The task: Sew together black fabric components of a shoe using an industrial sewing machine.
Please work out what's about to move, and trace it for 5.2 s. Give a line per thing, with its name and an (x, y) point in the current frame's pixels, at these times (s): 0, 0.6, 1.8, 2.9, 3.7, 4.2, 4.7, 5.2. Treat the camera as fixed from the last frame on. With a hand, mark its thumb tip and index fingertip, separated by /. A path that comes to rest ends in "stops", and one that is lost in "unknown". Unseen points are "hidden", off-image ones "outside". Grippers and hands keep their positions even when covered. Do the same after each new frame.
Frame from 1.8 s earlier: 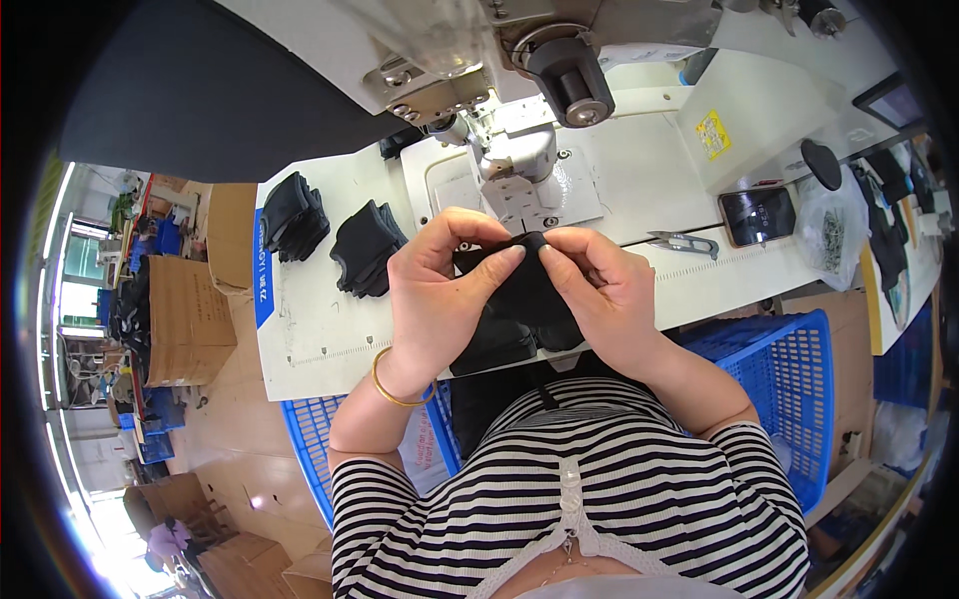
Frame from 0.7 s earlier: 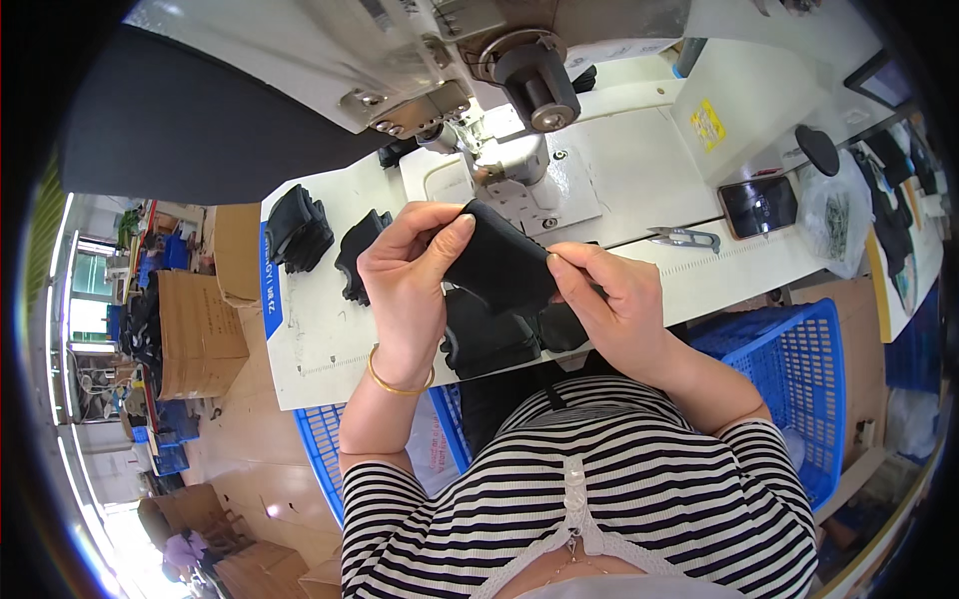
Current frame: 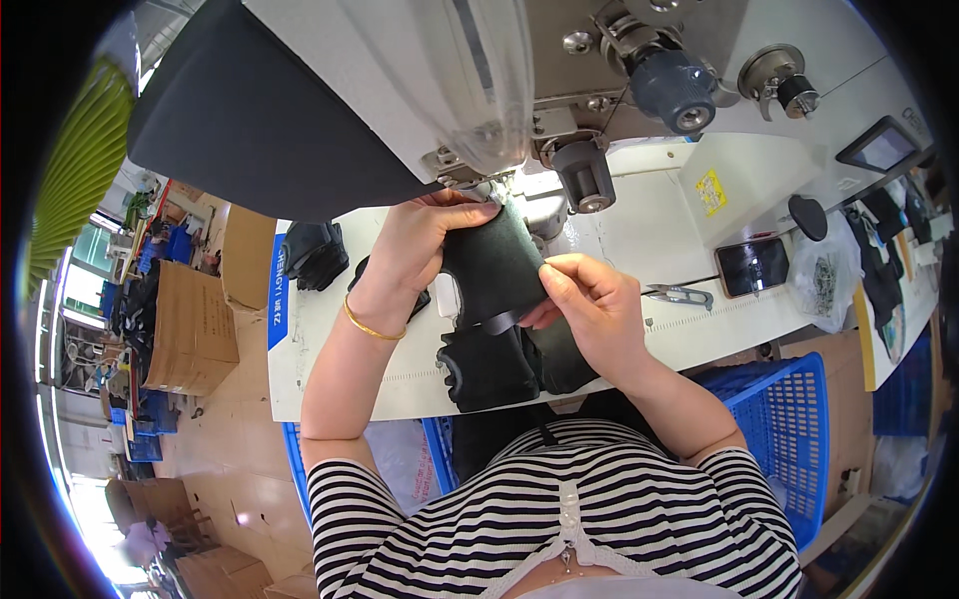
black fabric shoe panel pair: (491, 267) (482, 264) (473, 238) (484, 222) (487, 217) (493, 209) (488, 209) (485, 211)
left hand: (484, 207)/(485, 198) (484, 195)/(480, 178) (455, 184)/(456, 162) (498, 279)/(514, 250) (485, 251)/(501, 237) (476, 240)/(491, 211) (475, 220)/(485, 200) (479, 214)/(484, 205)

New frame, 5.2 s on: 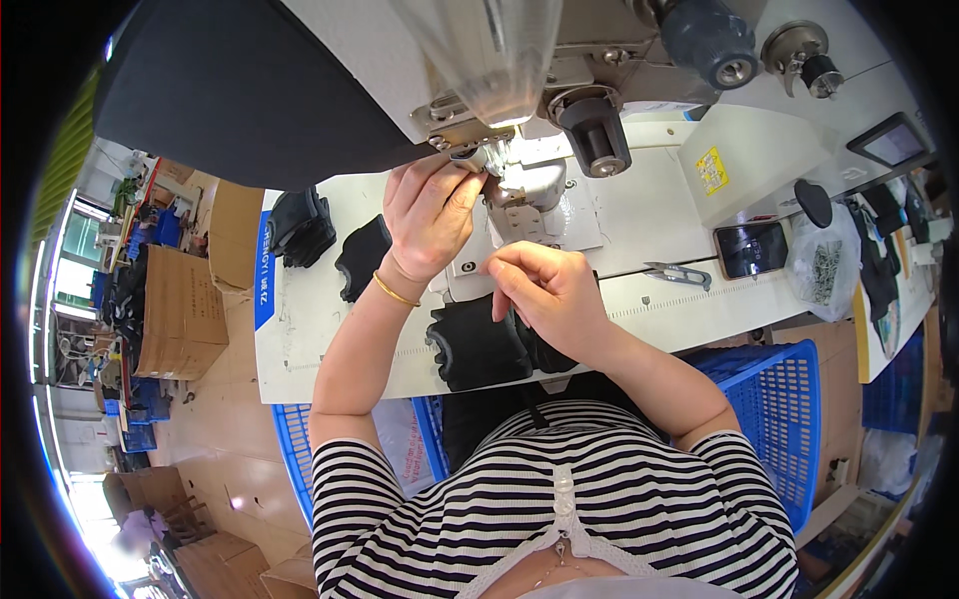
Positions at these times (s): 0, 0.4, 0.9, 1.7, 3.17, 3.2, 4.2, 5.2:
black fabric shoe panel pair: (479, 180) (464, 191) (454, 278) (460, 300) (352, 248) stops
metal thread snips: (679, 273) (679, 273) (658, 247) (566, 270) (677, 255) stops
black notched fabric shoe panel: (478, 343) (478, 343) (478, 343) (478, 343) (475, 338) (475, 338) (524, 319) (504, 277)
black smooth rounded shoe panel: (550, 347) (550, 347) (550, 347) (550, 347) (579, 283) (577, 277) (553, 325) hidden
left hand: (473, 183)/(479, 173) (464, 179)/(462, 163) (425, 272)/(436, 259) (423, 294)/(427, 276) (464, 308)/(462, 296) (466, 310)/(465, 300) (522, 292)/(522, 273) (481, 227)/(480, 214)
right hand: (497, 265)/(484, 274) (641, 283)/(647, 261) (668, 271)/(658, 259) (577, 289)/(588, 271) (607, 268)/(610, 256) (609, 264)/(612, 250) (550, 297)/(549, 283) (553, 281)/(547, 280)

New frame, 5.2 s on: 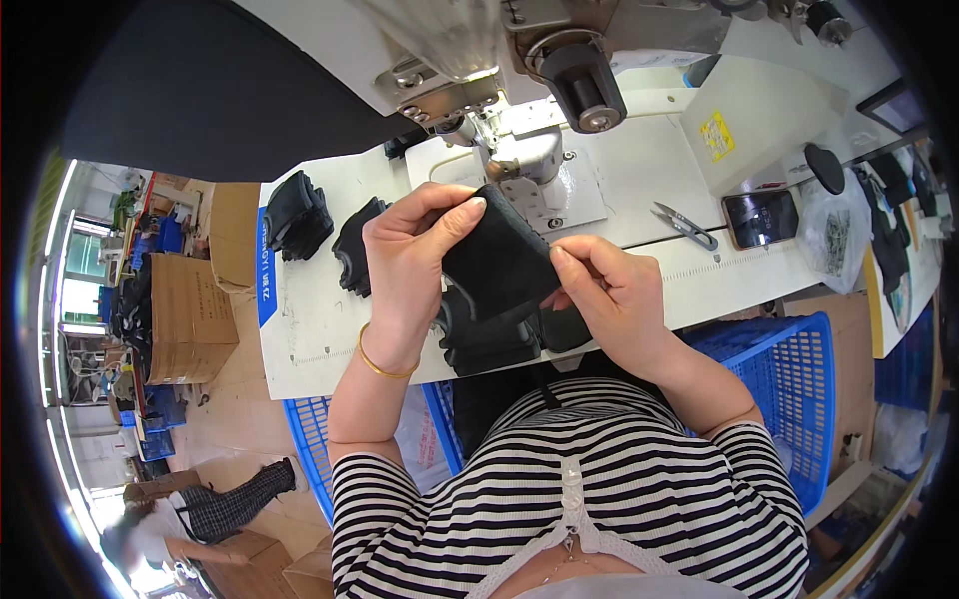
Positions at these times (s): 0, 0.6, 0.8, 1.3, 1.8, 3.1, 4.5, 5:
black notched fabric shoe panel: (499, 258) (480, 225) (482, 219) (477, 219) (475, 219) (467, 197) (464, 168) (481, 155)
left hand: (476, 207)/(475, 192) (473, 163)/(473, 151) (475, 155)/(475, 146) (471, 155)/(471, 146) (469, 153)/(466, 146) (491, 219)/(470, 175) (480, 214)/(498, 192) (465, 189)/(482, 162)
right hand: (556, 259)/(550, 258) (544, 226)/(531, 236) (544, 219)/(531, 225) (541, 221)/(528, 233) (540, 230)/(525, 236) (515, 192)/(504, 189) (521, 195)/(513, 210) (519, 184)/(506, 194)

